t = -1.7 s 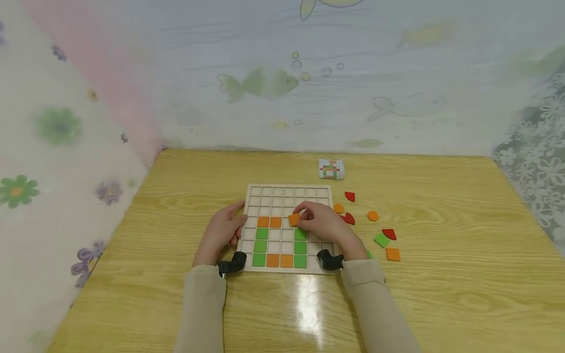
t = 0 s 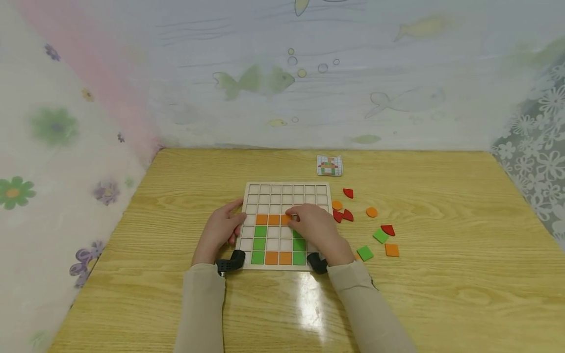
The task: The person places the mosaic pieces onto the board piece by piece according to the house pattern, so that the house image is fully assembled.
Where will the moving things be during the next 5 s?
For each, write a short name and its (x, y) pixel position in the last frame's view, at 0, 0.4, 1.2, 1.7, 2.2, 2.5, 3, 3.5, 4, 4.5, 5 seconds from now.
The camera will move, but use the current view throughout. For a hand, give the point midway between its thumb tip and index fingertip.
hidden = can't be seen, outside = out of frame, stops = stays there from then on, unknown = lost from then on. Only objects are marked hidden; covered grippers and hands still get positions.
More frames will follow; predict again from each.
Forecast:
right hand: (284, 220) (286, 217) (312, 202) (333, 210) (348, 220) (361, 225) (377, 235) (384, 245) (384, 251) (386, 252) (388, 249)

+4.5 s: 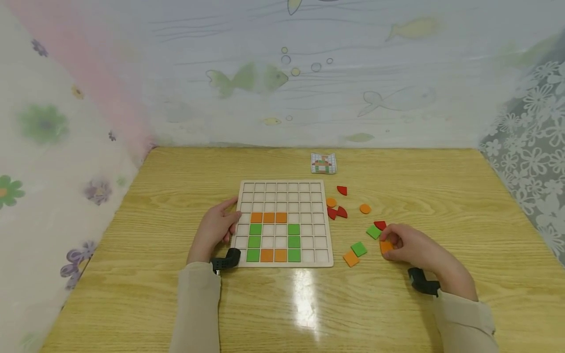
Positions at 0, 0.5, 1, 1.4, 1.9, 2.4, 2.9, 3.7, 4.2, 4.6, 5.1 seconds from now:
orange square tile: (386, 247) (387, 247) (382, 239) (368, 230) (343, 225) (322, 222) (312, 220) (301, 215) (296, 215) stops
right hand: (379, 247) (381, 245) (374, 239) (359, 230) (338, 225) (318, 223) (307, 220) (296, 215) (292, 215) stops

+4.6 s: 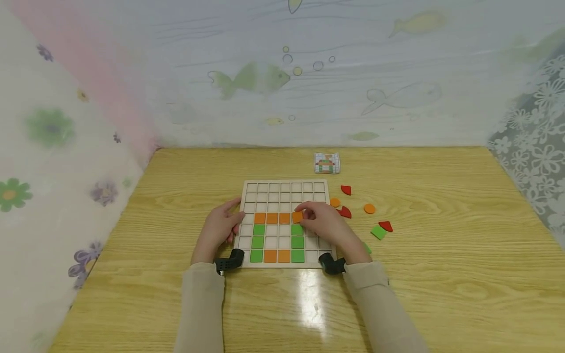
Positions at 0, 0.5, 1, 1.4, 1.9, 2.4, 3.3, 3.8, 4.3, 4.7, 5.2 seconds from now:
right hand: (295, 217) (294, 218) (295, 218) (294, 220) (295, 216) (308, 210) (334, 202) (344, 206) (342, 212) (340, 214) (328, 209)

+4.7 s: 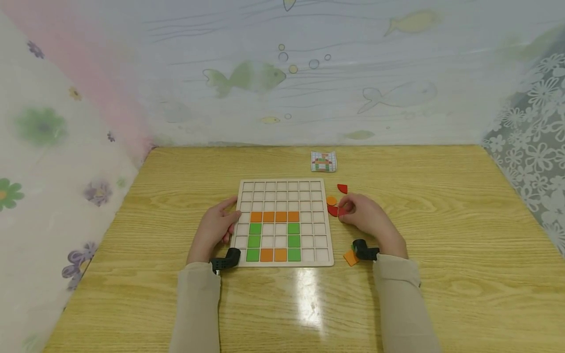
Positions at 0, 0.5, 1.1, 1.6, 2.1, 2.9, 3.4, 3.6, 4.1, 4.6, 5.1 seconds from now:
red quarter-circle tile: (341, 211) (332, 206) (291, 216) (270, 214) (250, 213) (244, 218) stops
right hand: (337, 213) (325, 208) (289, 217) (268, 211) (247, 210) (242, 211) (262, 202) (276, 200) (314, 188) (338, 183) (336, 193)

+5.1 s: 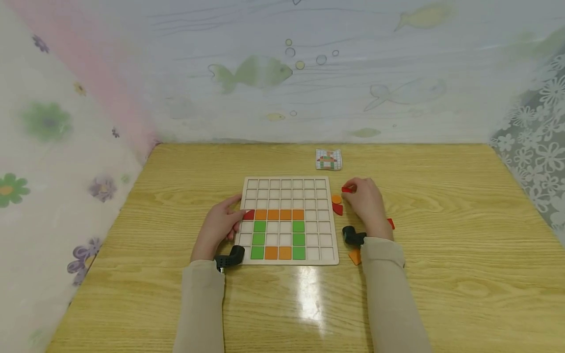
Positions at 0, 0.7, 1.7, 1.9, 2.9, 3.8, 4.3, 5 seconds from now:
red quarter-circle tile: (347, 188) (351, 190) (329, 204) (318, 211) (311, 214) stops
right hand: (341, 191) (350, 187) (324, 197) (313, 205) (305, 204) (335, 216) (359, 242) (360, 246)

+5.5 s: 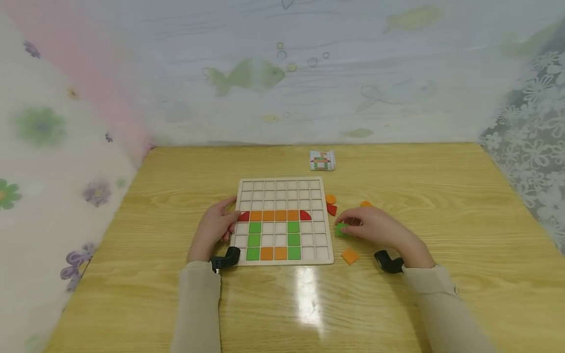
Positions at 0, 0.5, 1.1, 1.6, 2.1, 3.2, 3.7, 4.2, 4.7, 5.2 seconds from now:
green square tile: (340, 228) (311, 216) (275, 199) (268, 203) stops
green square tile: (374, 229) (374, 229) (374, 229) (374, 229) (374, 229) (374, 229) (374, 229) (373, 228) (350, 226) (311, 212)
right hand: (338, 227) (306, 213) (273, 197) (267, 199) (267, 201) (329, 219) (360, 221) (369, 229) (348, 222) (308, 208)

